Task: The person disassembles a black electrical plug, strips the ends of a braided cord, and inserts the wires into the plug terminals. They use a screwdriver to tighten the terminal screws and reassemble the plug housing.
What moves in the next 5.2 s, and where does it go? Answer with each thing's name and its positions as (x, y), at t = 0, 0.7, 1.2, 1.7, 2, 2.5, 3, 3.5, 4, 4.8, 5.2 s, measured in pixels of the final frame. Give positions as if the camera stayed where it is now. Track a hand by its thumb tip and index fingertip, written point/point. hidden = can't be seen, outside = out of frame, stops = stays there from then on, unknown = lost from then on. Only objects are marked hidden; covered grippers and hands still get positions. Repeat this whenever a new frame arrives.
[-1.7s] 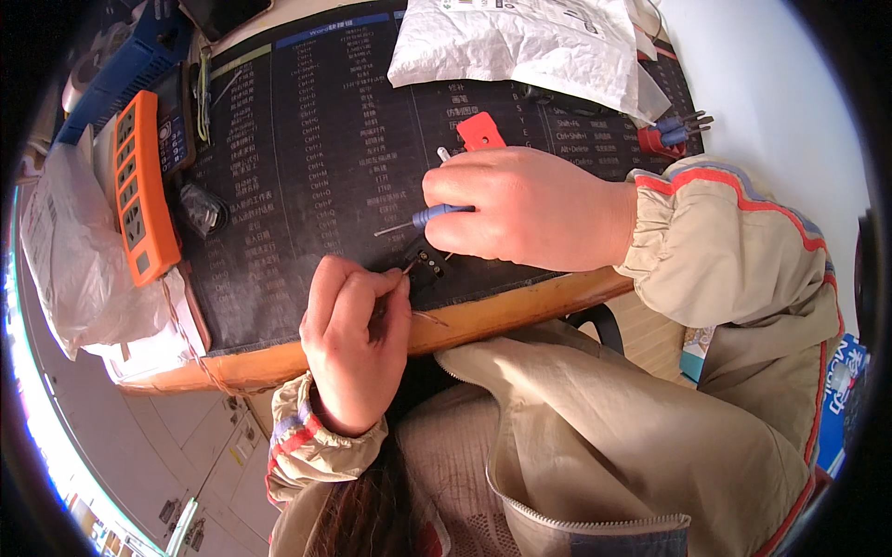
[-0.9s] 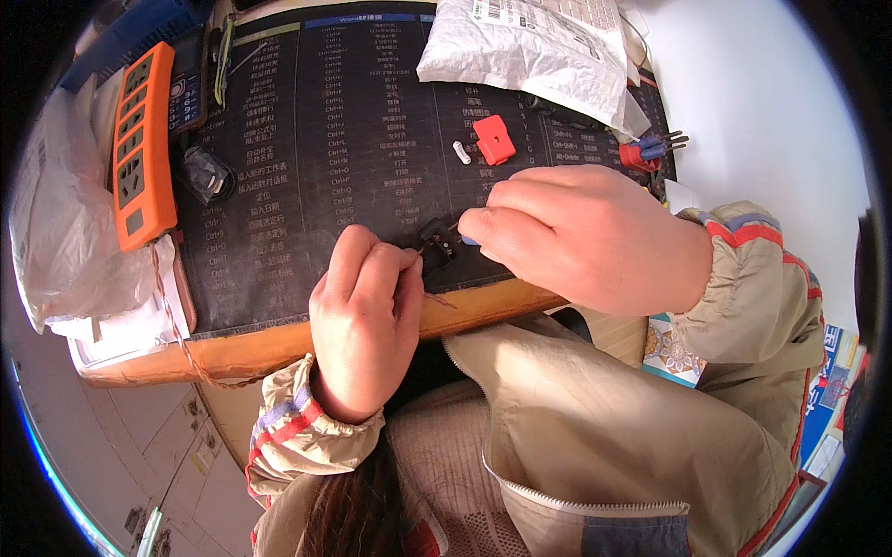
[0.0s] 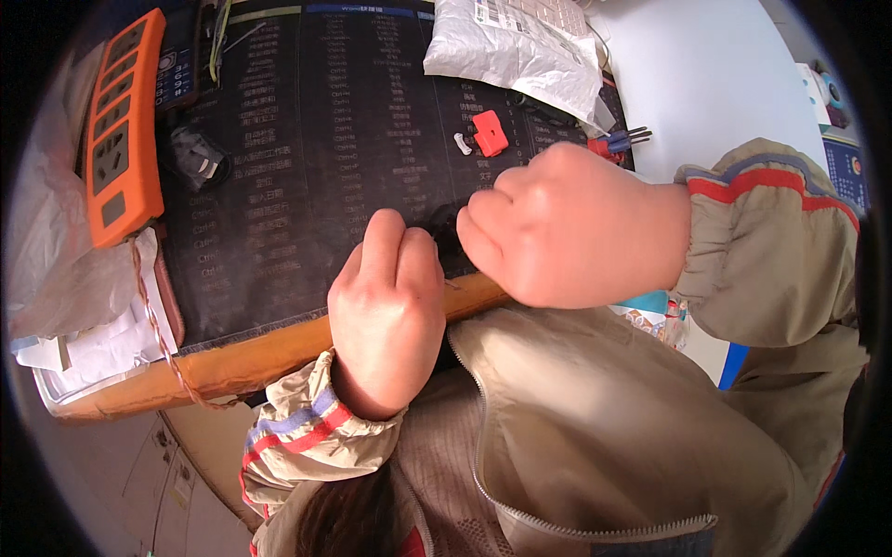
small blue-handled screwdriver: hidden hidden hidden hidden hidden hidden hidden hidden (476, 177) (480, 199) (486, 197)
red and white braided cord: (198, 400) (195, 398) (197, 399) (196, 400) (200, 404) (193, 398) (190, 400) (206, 406) (213, 408) (216, 416) (216, 420)
left hand: (421, 262)/(420, 262) (418, 258)/(420, 258) (417, 250)/(418, 250) (422, 262)/(423, 263) (417, 246)/(412, 248) (421, 261)/(421, 257) (438, 282)/(436, 269) (409, 228)/(403, 231) (407, 237)/(402, 240) (409, 252)/(404, 254) (369, 289)/(361, 293)
right hand: (512, 248)/(519, 231) (493, 243)/(500, 225) (482, 238)/(493, 211) (501, 224)/(495, 212) (453, 221)/(465, 199) (505, 245)/(495, 224) (478, 229)/(501, 220) (421, 172)/(456, 165) (449, 212)/(450, 195) (450, 218)/(453, 208) (449, 215)/(454, 199)

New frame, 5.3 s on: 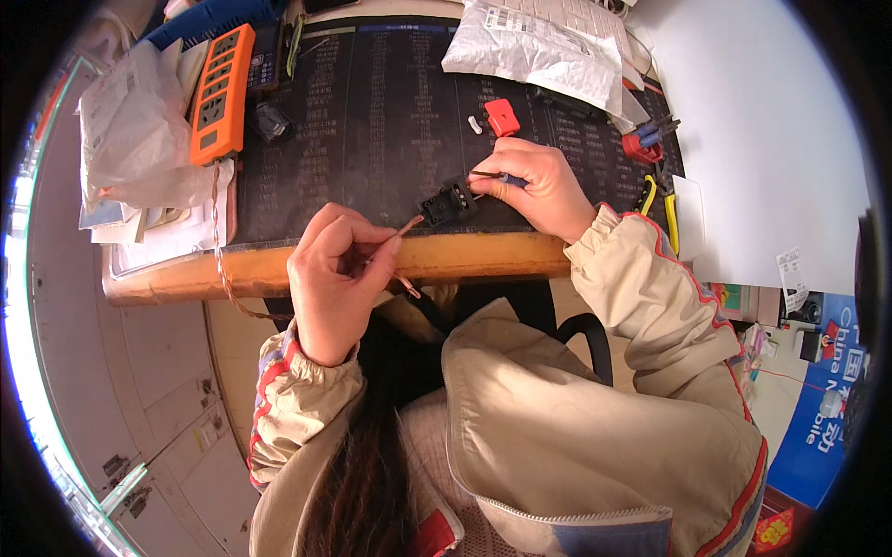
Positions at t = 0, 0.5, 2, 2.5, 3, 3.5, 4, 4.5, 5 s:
small blue-handled screwdriver: (506, 178) (506, 180) (532, 212) (533, 279) (536, 303) (528, 300) (524, 334) (522, 358) (574, 327)
black two-pin electrical plug: (447, 205) (446, 204) (433, 218) stops
red and white braided cord: (234, 304) (236, 306) (239, 314) (248, 335) (253, 346) (258, 345) (257, 342) (258, 345) (255, 336)
left hand: (392, 241)/(382, 241) (392, 241)/(388, 240) (422, 273)/(419, 259) (463, 321)/(463, 308) (462, 342)/(470, 328) (466, 339)/(472, 321) (462, 345)/(469, 336) (468, 350)/(484, 353) (464, 341)/(472, 336)
right hand: (472, 190)/(475, 178) (473, 192)/(475, 179) (484, 224)/(492, 216) (483, 297)/(484, 290) (496, 323)/(485, 303) (498, 309)/(497, 317) (489, 334)/(492, 322) (504, 343)/(500, 335) (514, 324)/(511, 304)

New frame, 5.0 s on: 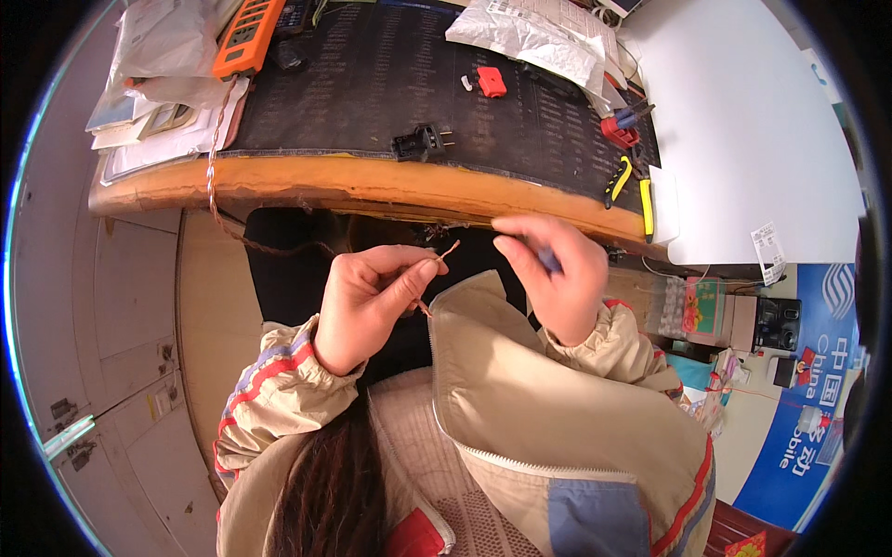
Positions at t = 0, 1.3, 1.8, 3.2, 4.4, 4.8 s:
small blue-handled screwdriver: (548, 259) (525, 284) (527, 286) (479, 194) (470, 117) (449, 122)
red and white braided cord: (227, 231) (230, 235) (231, 235) (222, 216) (224, 180) (228, 176)
left hand: (435, 267)/(443, 268) (448, 294)/(454, 290) (450, 292)/(454, 291) (387, 220)/(392, 198) (429, 182)/(420, 139) (425, 182)/(412, 141)
right hand: (487, 252)/(485, 231) (463, 293)/(460, 267) (463, 292)/(464, 276) (480, 195)/(481, 178) (433, 129)/(470, 114) (429, 137)/(478, 113)

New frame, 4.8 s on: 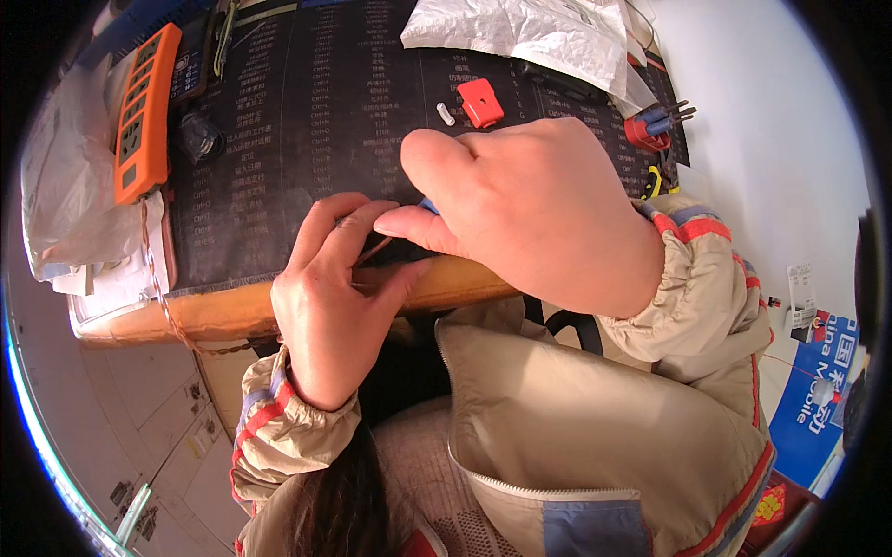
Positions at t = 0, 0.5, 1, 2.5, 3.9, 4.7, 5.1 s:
black two-pin electrical plug: (396, 246) (401, 242) (391, 250) (421, 241) (421, 233) (401, 225) (404, 218)
red and white braided cord: (188, 343) (188, 348) (189, 352) (186, 341) (182, 336) (165, 323) (180, 331)
left hand: (412, 263)/(384, 214) (414, 258)/(381, 220) (415, 255)/(381, 212) (427, 268)/(400, 218) (426, 254)/(385, 215) (423, 257)/(381, 225) (416, 243)/(386, 210)
right hand: (405, 228)/(468, 190) (428, 198)/(441, 183) (411, 210)/(421, 191) (463, 225)/(482, 228) (397, 184)/(476, 243) (414, 231)/(467, 245) (445, 250)/(468, 227)

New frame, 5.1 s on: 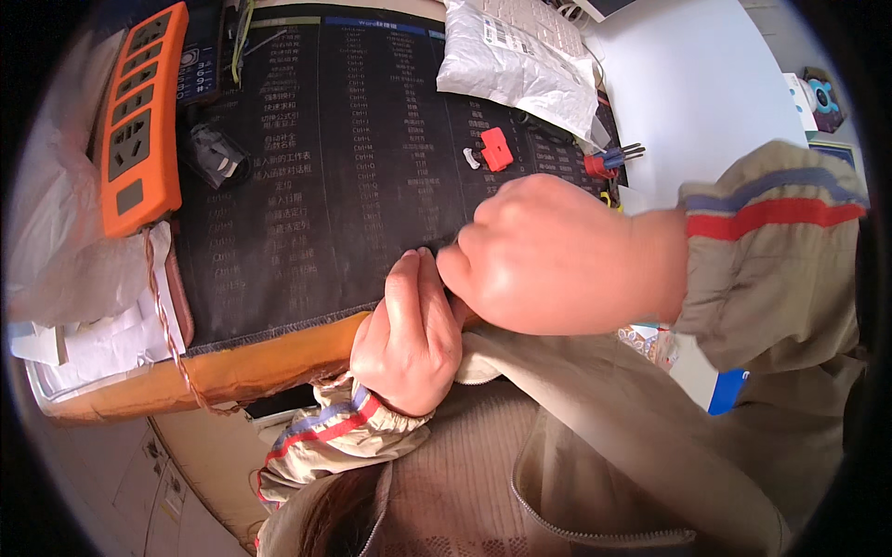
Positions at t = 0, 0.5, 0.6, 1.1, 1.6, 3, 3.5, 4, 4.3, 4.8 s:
small blue-handled screwdriver: hidden hidden hidden hidden hidden hidden (458, 245) (457, 243) (457, 242) (475, 253)
black two-pin electrical plug: (437, 260) (446, 253) (449, 253) (437, 247) (425, 242) hidden (435, 244) (435, 246) (435, 247) (424, 282)
red and white braided cord: (199, 400) (205, 405) (204, 405) (213, 401) (221, 402) (235, 382) (233, 378) (229, 380) (228, 384) (212, 415)
left hand: (444, 279)/(418, 251) (451, 267)/(422, 238) (449, 271)/(423, 242) (434, 277)/(422, 246) (439, 252)/(405, 230) (443, 277)/(410, 255) (439, 268)/(406, 239) (437, 273)/(404, 256) (438, 270)/(408, 241) (435, 287)/(408, 259)
right hand: (486, 286)/(504, 267) (467, 256)/(485, 262) (480, 271)/(495, 261) (435, 238)/(441, 217) (548, 138)/(468, 161) (429, 225)/(420, 234) (459, 183)/(436, 161) (420, 246)/(416, 252) (429, 212)/(449, 196) (416, 264)/(467, 238)

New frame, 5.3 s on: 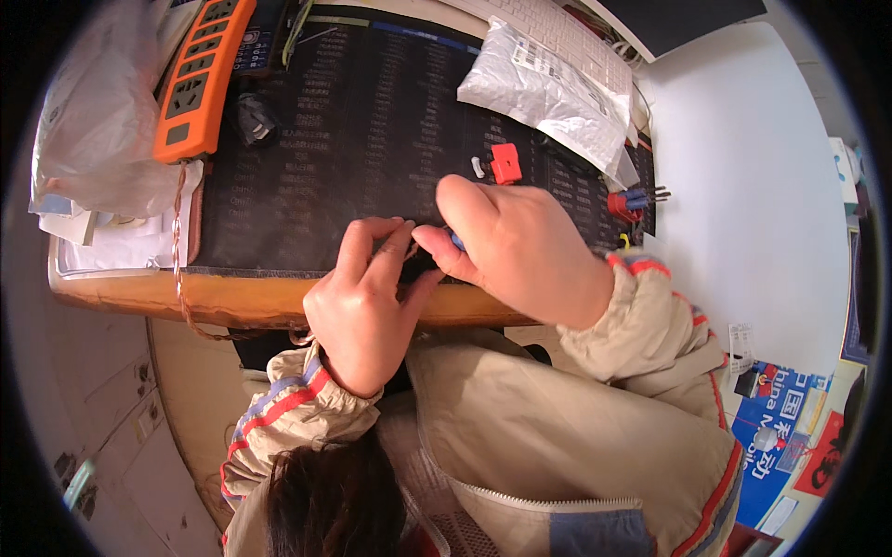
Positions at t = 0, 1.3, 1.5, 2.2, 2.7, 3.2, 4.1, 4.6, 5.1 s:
small blue-handled screwdriver: (456, 241) (458, 229) hidden hidden hidden (452, 222) (531, 228) (569, 233) (502, 200)
black two-pin electrical plug: (417, 265) (443, 245) (446, 249) (441, 257) (430, 249) (418, 240) (447, 233) (419, 230) (421, 232)
red and white braided cord: (194, 327) (193, 321) (190, 315) (192, 316) (192, 315) (195, 318) (213, 314) (198, 321) (197, 314)
left hand: (423, 272)/(407, 231) (436, 269)/(412, 225) (435, 267)/(413, 226) (433, 266)/(417, 220) (428, 264)/(414, 231) (428, 252)/(404, 212) (418, 181)/(366, 158) (426, 262)/(405, 209) (426, 257)/(415, 206)
right hand: (419, 244)/(468, 229) (452, 220)/(481, 264) (459, 234)/(486, 264) (453, 254)/(480, 249) (452, 271)/(450, 258) (417, 168)/(426, 167) (511, 199)/(512, 177) (561, 229)/(577, 200) (467, 206)/(480, 189)

